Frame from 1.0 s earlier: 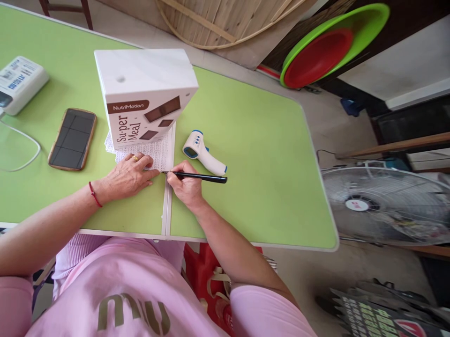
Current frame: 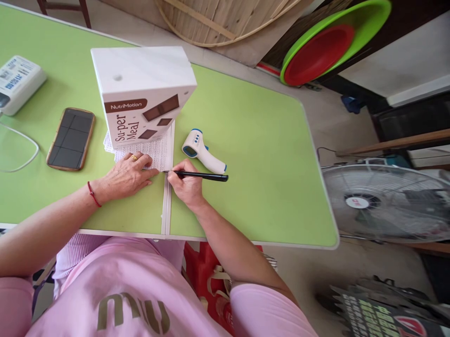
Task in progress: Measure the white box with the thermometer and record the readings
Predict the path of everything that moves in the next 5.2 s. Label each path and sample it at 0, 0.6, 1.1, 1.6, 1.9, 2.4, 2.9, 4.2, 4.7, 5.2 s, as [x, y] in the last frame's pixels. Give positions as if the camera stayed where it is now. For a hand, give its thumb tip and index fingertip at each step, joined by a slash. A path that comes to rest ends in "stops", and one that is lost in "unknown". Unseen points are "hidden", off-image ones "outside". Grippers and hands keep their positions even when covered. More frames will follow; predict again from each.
white Super Meal box: [142, 96] [142, 96] [142, 96] [142, 96] [142, 96] [142, 96] [142, 96] [107, 62] [119, 70] [130, 81]
black pen: [197, 175] [201, 173] [201, 173] [201, 173] [200, 173] [208, 175] [188, 181] [179, 212] [194, 225] [193, 213]
stack of handwritten paper sheets: [146, 154] [146, 154] [146, 154] [146, 154] [146, 154] [146, 154] [146, 154] [135, 166] [137, 190] [133, 178]
left hand: [149, 179]/[154, 173] [149, 179]/[157, 172] [152, 184]/[160, 172] [152, 186]/[159, 171] [153, 185]/[160, 172] [153, 185]/[159, 172] [130, 148]/[116, 133] [112, 124]/[74, 75] [119, 126]/[87, 83] unknown
right hand: [169, 172]/[174, 175] [172, 170]/[177, 173] [172, 170]/[177, 174] [172, 170]/[177, 173] [172, 171]/[177, 175] [177, 166]/[181, 171] [170, 167]/[173, 161] [165, 193]/[161, 202] [169, 216]/[170, 224] [162, 215]/[164, 213]

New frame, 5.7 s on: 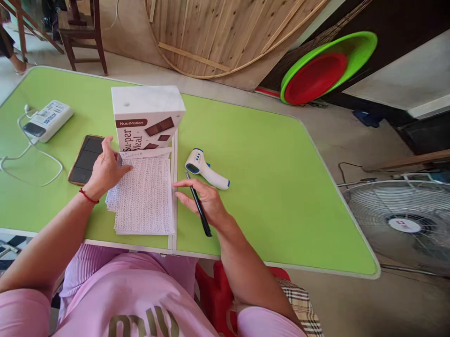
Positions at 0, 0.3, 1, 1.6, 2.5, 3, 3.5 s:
black pen: [198, 204] [203, 195] [220, 214] [202, 200] [215, 199] [202, 210] [180, 213]
stack of handwritten paper sheets: [143, 193] [140, 190] [160, 194] [154, 207] [179, 193] [157, 209] [150, 211]
left hand: [128, 169]/[116, 142] [129, 161]/[124, 157] [138, 156]/[142, 158] [138, 182]/[132, 175] [166, 216]/[169, 168] [140, 185]/[154, 169] [126, 181]/[128, 171]
right hand: [176, 193]/[174, 190] [182, 184]/[187, 174] [186, 201]/[180, 192] [180, 188]/[186, 184] [195, 188]/[198, 183] [175, 214]/[185, 201] [167, 230]/[167, 206]

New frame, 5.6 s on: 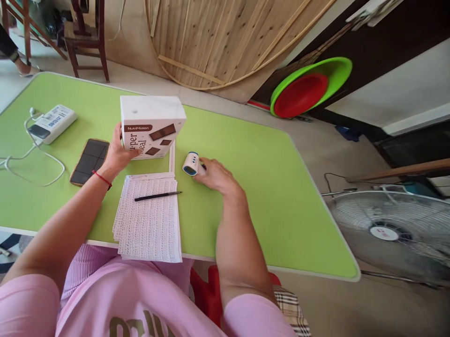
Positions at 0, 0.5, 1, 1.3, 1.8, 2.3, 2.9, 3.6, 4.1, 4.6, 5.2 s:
white Super Meal box: [150, 127] [156, 131] [158, 131] [158, 130] [158, 130] [157, 131] [159, 133] [159, 134] [159, 131] [164, 131] [164, 130]
white and blue infrared thermometer: [199, 168] [181, 166] [164, 174] [164, 174] [165, 175] [165, 176] [162, 178] [160, 179] [195, 164] [206, 171] [210, 172]
black pen: [157, 196] [157, 196] [157, 196] [157, 196] [157, 196] [157, 196] [157, 196] [157, 196] [157, 196] [157, 196] [171, 171]
left hand: [139, 150]/[129, 123] [143, 148]/[138, 137] [148, 150]/[139, 140] [150, 150]/[139, 140] [152, 152]/[141, 142] [152, 151]/[140, 141] [151, 157]/[136, 141] [149, 156]/[143, 139] [151, 154]/[140, 135] [146, 164]/[132, 150] [146, 181]/[145, 179]
right hand: [196, 176]/[198, 165] [171, 172]/[171, 171] [155, 178]/[157, 182] [156, 176]/[154, 175] [157, 176]/[155, 177] [156, 177]/[155, 177] [153, 180]/[153, 179] [150, 181]/[151, 183] [187, 178]/[192, 161] [202, 176]/[208, 169] [180, 184]/[180, 185]

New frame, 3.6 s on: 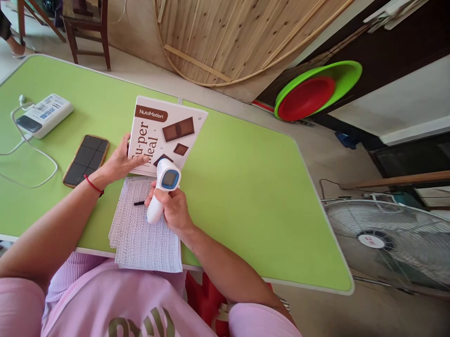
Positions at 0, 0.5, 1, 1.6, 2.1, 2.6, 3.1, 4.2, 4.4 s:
white and blue infrared thermometer: [163, 188] [201, 172] [209, 177] [215, 179] stops
black pen: [142, 202] [142, 202] [142, 202] [178, 183] [200, 185] [193, 187] stops
left hand: [151, 160]/[145, 139] [153, 158]/[142, 135] [147, 166]/[132, 150] [145, 184]/[144, 182] [155, 183]/[152, 188] [151, 182]/[152, 182] stops
right hand: [151, 188]/[151, 189] [190, 186]/[196, 167] [204, 181]/[211, 175] [182, 191]/[182, 192] [173, 180]/[176, 182] [172, 181]/[174, 188] stops

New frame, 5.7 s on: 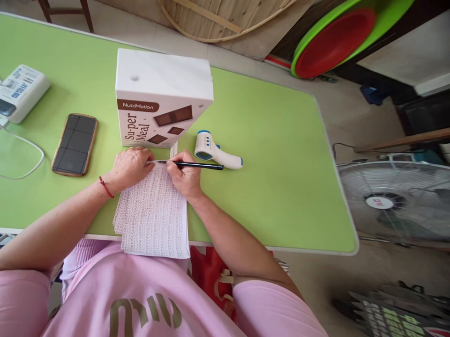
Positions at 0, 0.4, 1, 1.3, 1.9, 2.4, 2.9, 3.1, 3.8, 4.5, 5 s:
black pen: [191, 164] [193, 164] [194, 164] [200, 164] [195, 162] [195, 163] [197, 163] [196, 163] [198, 163] [170, 186] [146, 187]
left hand: [148, 163]/[149, 163] [148, 163]/[148, 162] [148, 163]/[148, 163] [148, 163]/[148, 163] [148, 163]/[148, 163] [148, 163]/[149, 163] [148, 163]/[148, 163] [148, 162]/[148, 163] [148, 163]/[148, 163] [150, 147]/[148, 150] [147, 140]/[127, 107]
right hand: [168, 161]/[172, 167] [170, 161]/[173, 166] [170, 160]/[174, 166] [174, 158]/[177, 165] [171, 158]/[174, 164] [170, 159]/[175, 165] [172, 159]/[176, 164] [172, 158]/[176, 164] [173, 159]/[176, 164] [179, 162]/[173, 164] [171, 173]/[163, 172]

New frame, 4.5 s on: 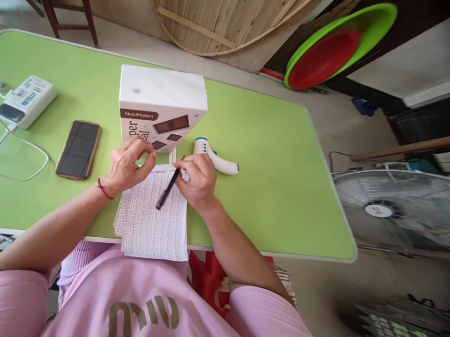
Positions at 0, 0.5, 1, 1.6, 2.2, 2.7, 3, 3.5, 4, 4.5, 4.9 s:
white Super Meal box: [161, 110] [158, 111] [160, 116] [162, 124] [163, 124] [162, 123] [162, 124] [163, 124] [162, 124] [163, 123] [166, 117]
white and blue infrared thermometer: [214, 159] [214, 159] [207, 151] [194, 162] [179, 177] [173, 177] [173, 178] [175, 179] [174, 178] [176, 177] [211, 154]
black pen: [169, 187] [146, 190] stops
left hand: [150, 152]/[149, 155] [147, 145]/[129, 115] unknown
right hand: [179, 167]/[172, 168] [170, 177]/[163, 177] [201, 162]/[206, 149] [178, 174]/[177, 170] [157, 183]/[162, 173] [152, 183]/[155, 174] [151, 184]/[155, 182] [152, 183]/[156, 182] [153, 181]/[156, 178] [155, 181]/[155, 175] [191, 173]/[198, 158]

